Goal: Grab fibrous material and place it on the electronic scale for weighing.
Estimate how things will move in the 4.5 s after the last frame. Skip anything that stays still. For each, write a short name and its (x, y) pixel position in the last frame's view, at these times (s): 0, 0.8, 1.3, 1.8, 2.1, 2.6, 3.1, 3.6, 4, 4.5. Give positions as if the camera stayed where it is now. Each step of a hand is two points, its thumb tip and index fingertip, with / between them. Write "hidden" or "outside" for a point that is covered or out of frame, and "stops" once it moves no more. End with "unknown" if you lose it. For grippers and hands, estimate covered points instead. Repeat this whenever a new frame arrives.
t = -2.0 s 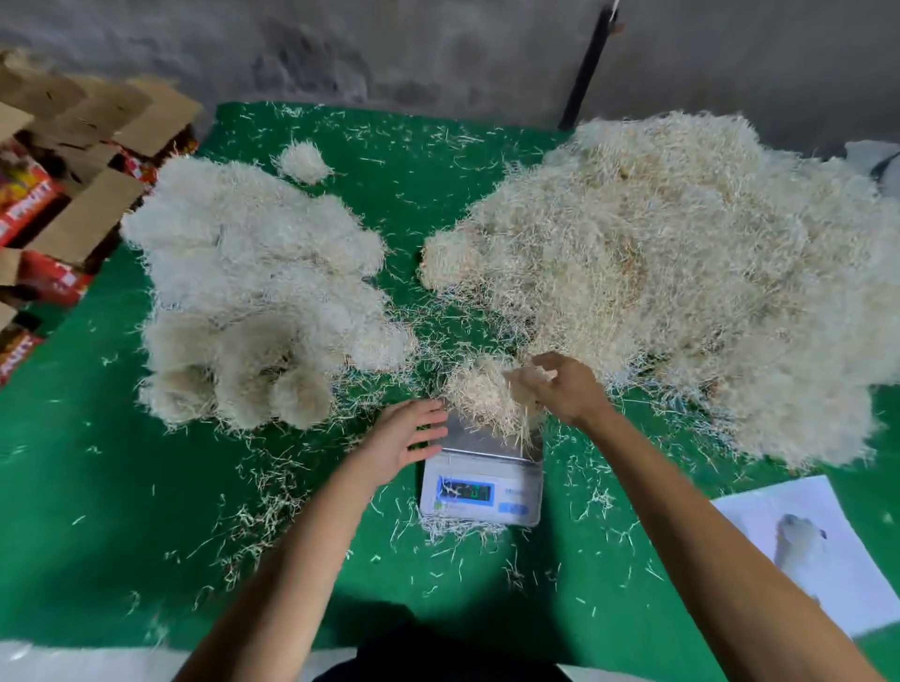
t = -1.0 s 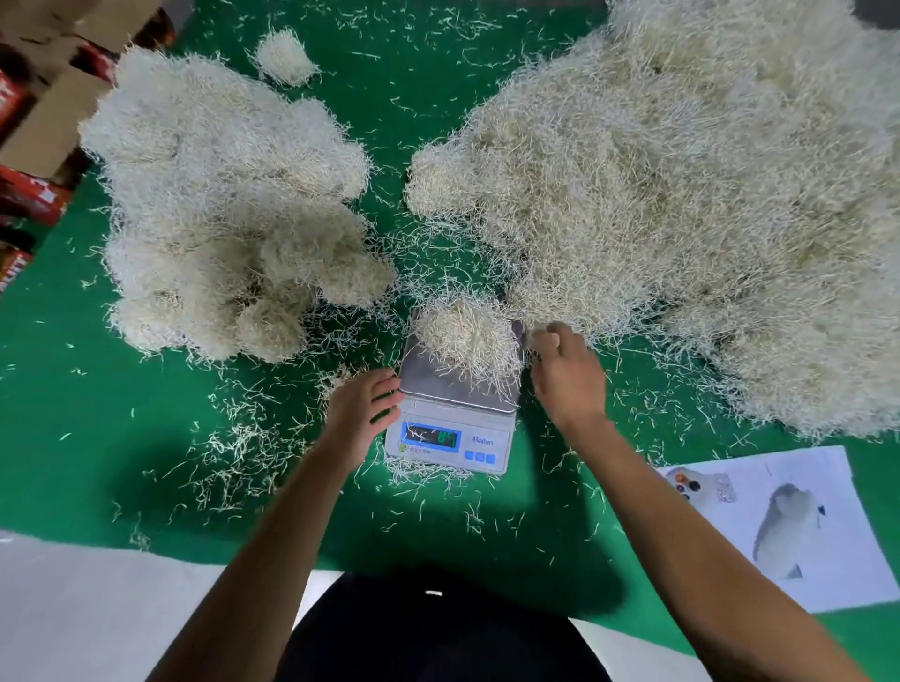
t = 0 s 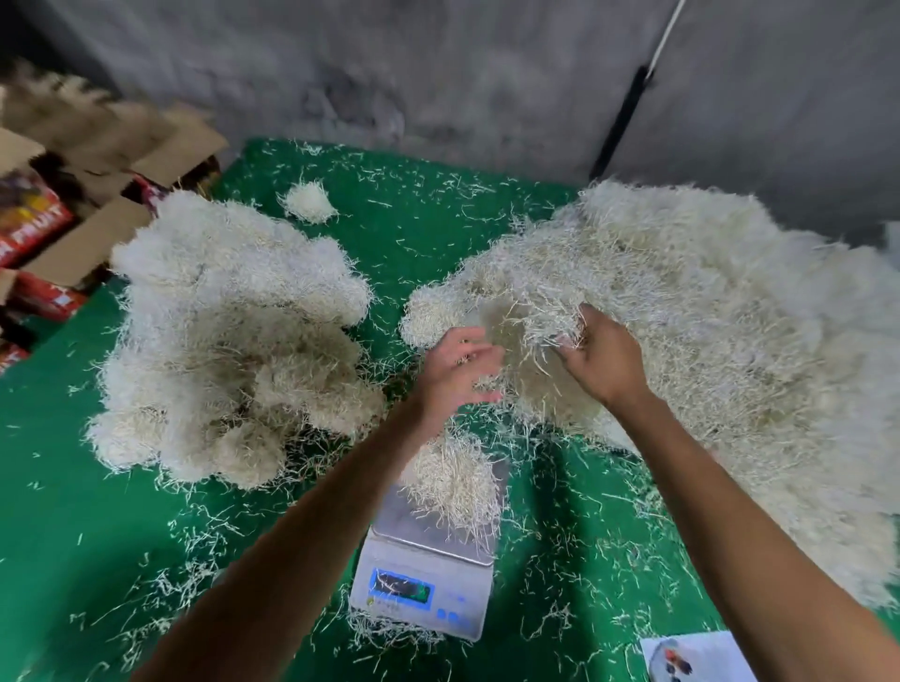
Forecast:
small tuft of pale fibers: (551, 321) (571, 288) (551, 262) (559, 252) (561, 275) (510, 271) (458, 267) (459, 342) (455, 407) hidden
left hand: (501, 356)/(489, 338) (563, 280)/(531, 256) (574, 233)/(520, 226) (588, 260)/(540, 261) (575, 286)/(547, 302) unknown
right hand: (556, 341)/(575, 327) (612, 303)/(629, 305) (536, 301)/(558, 259) (586, 269)/(584, 260) (584, 276)/(570, 272) unknown

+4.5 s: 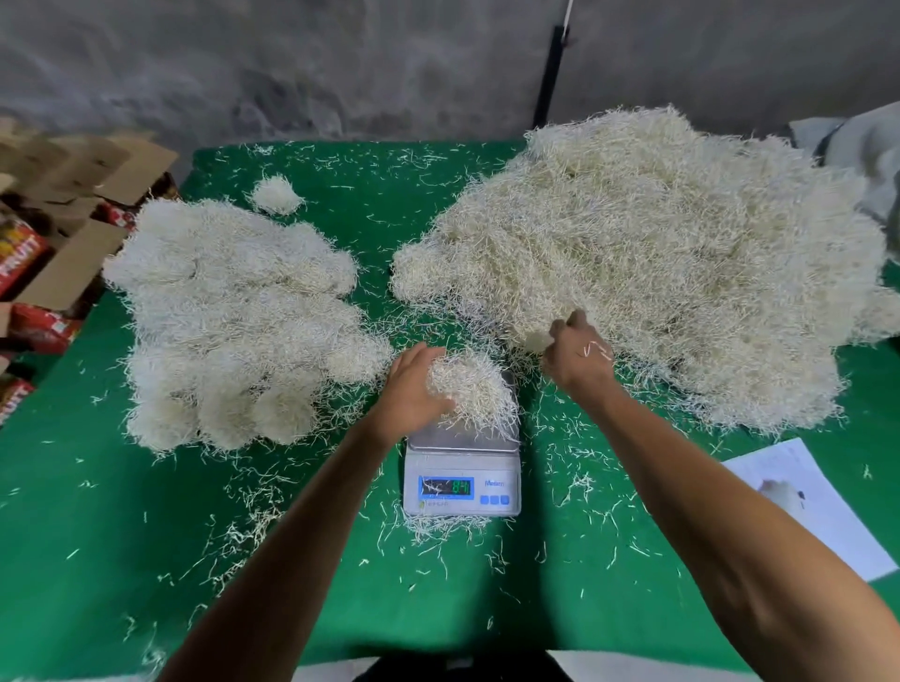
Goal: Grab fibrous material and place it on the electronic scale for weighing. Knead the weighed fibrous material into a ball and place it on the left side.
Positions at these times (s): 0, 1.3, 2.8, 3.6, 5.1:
clump of pale fibers: (471, 388) (462, 390) (417, 252) (270, 282) (270, 282)
clump of pale fibers: (419, 271) (419, 271) (419, 271) (419, 271) (378, 258)
left hand: (453, 404)/(442, 346) (418, 358)/(399, 350) (413, 227)/(459, 246) (270, 337)/(306, 326) (359, 248)/(388, 258)
right hand: (551, 353)/(559, 336) (492, 344)/(499, 378) (403, 231)/(397, 222) (301, 240)/(307, 259) (370, 259)/(374, 234)

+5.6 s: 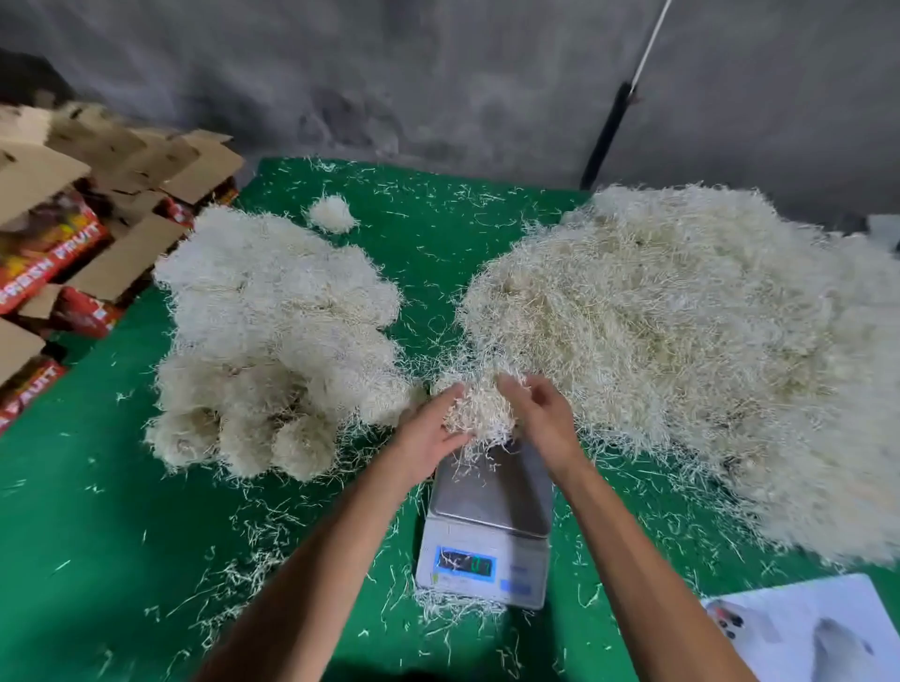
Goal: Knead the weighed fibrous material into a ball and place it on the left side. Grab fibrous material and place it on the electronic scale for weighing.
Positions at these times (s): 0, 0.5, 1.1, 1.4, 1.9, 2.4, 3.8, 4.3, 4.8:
clump of pale fibers: (478, 408) (484, 460) stops
small tuft of pale fibers: hidden hidden hidden hidden hidden hidden (631, 262) (658, 176) (627, 228)
left hand: (473, 426)/(455, 377) (420, 446)/(421, 461) (418, 464)/(426, 476) (415, 459)/(424, 470) (410, 409)/(417, 419) (481, 358)/(475, 378) (649, 261)/(651, 246) (668, 164)/(661, 159) (652, 204)/(643, 207)
right hand: (507, 373)/(510, 393) (562, 466)/(558, 481) (559, 478)/(549, 486) (550, 466)/(544, 473) (559, 446)/(557, 440) (575, 447)/(573, 439) (632, 294)/(642, 304) (627, 310)/(657, 283) (624, 275)/(631, 268)

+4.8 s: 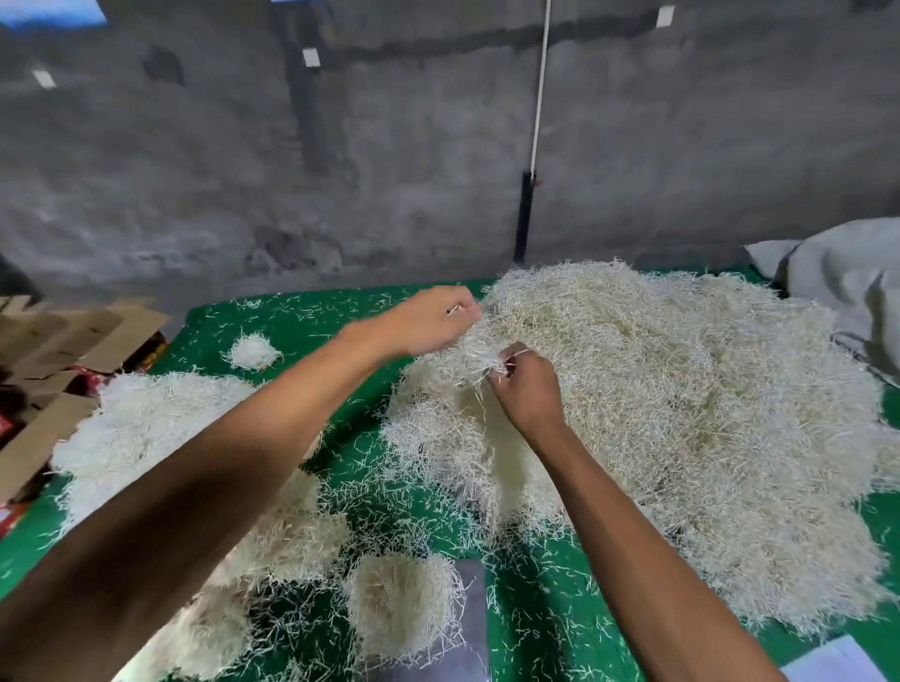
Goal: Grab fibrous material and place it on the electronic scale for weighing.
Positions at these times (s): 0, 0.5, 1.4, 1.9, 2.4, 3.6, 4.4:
small tuft of pale fibers: (475, 335) (452, 280) (409, 374) (413, 342) (399, 417) hidden hidden
left hand: (478, 316)/(480, 316) (444, 268)/(456, 278) (413, 381)/(396, 384) (418, 330)/(422, 331) (400, 411)/(404, 409) (312, 608)/(319, 593) (332, 561)/(318, 559)
right hand: (492, 374)/(497, 366) (511, 396)/(520, 403) (544, 393)/(546, 398) (472, 369)/(473, 346) (406, 428)/(402, 409) (404, 544)/(419, 561) (404, 564)/(435, 562)

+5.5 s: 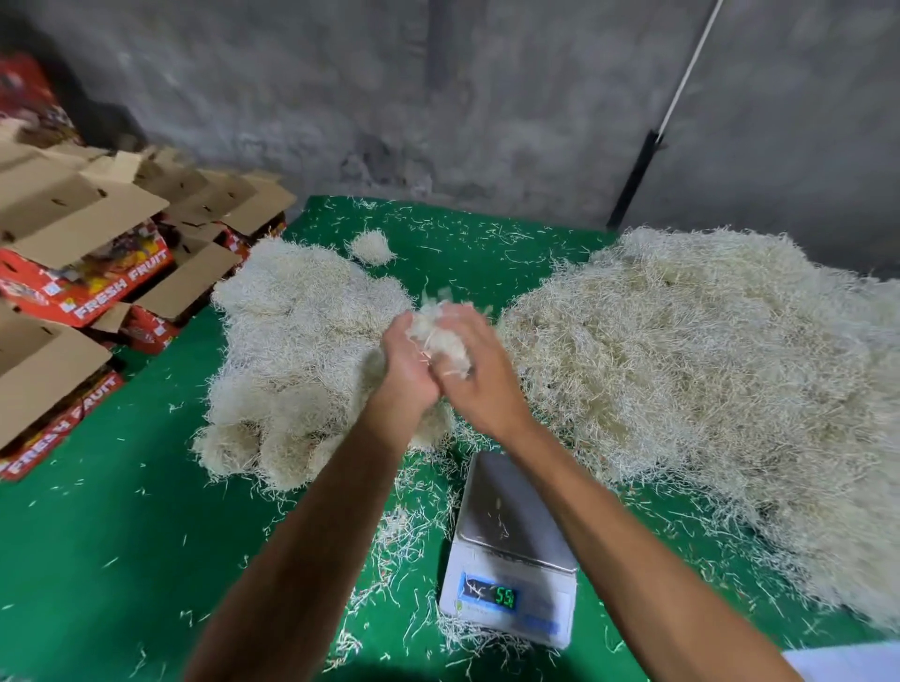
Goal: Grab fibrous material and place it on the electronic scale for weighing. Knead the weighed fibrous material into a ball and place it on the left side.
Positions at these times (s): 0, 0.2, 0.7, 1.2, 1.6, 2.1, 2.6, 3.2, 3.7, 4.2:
clump of pale fibers: (440, 339) (459, 343) (391, 354) (327, 317) (334, 315) hidden hidden hidden hidden hidden
clump of pale fibers: hidden hidden hidden hidden hidden hidden (527, 348) (556, 296) (658, 203) (690, 142)
left hand: (420, 331)/(446, 342) (455, 347)/(465, 354) (379, 304)/(380, 335) (298, 304)/(309, 318) (312, 326)/(317, 336) (522, 339)/(517, 345) (533, 338)/(517, 339) (560, 267)/(567, 298) (724, 168)/(696, 149) (770, 48)/(738, 27)
right hand: (439, 354)/(432, 328) (466, 309)/(459, 303) (410, 381)/(396, 347) (335, 317)/(359, 295) (363, 292)/(381, 283) (540, 353)/(550, 339) (533, 369)/(536, 343) (563, 286)/(558, 284) (619, 233)/(670, 220) (640, 229)/(670, 229)

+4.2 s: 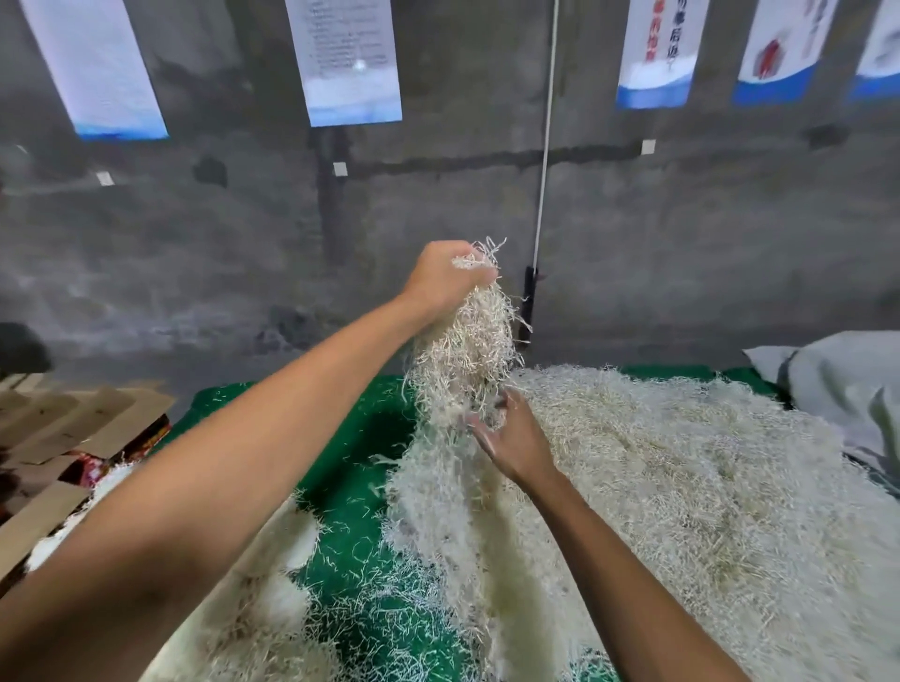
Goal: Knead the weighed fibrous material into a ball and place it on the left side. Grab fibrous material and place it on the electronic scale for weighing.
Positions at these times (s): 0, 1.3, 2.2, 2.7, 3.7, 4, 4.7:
clump of pale fibers: (468, 342) (458, 309) (422, 410) (391, 584) outside stops
left hand: (497, 270)/(475, 253) (416, 233)/(416, 270) (410, 378)/(437, 391) (400, 574)/(384, 513) outside outside outside
right hand: (460, 416)/(498, 400) (477, 290)/(478, 303) (424, 419)/(447, 431) (415, 548)/(425, 554) outside outside outside

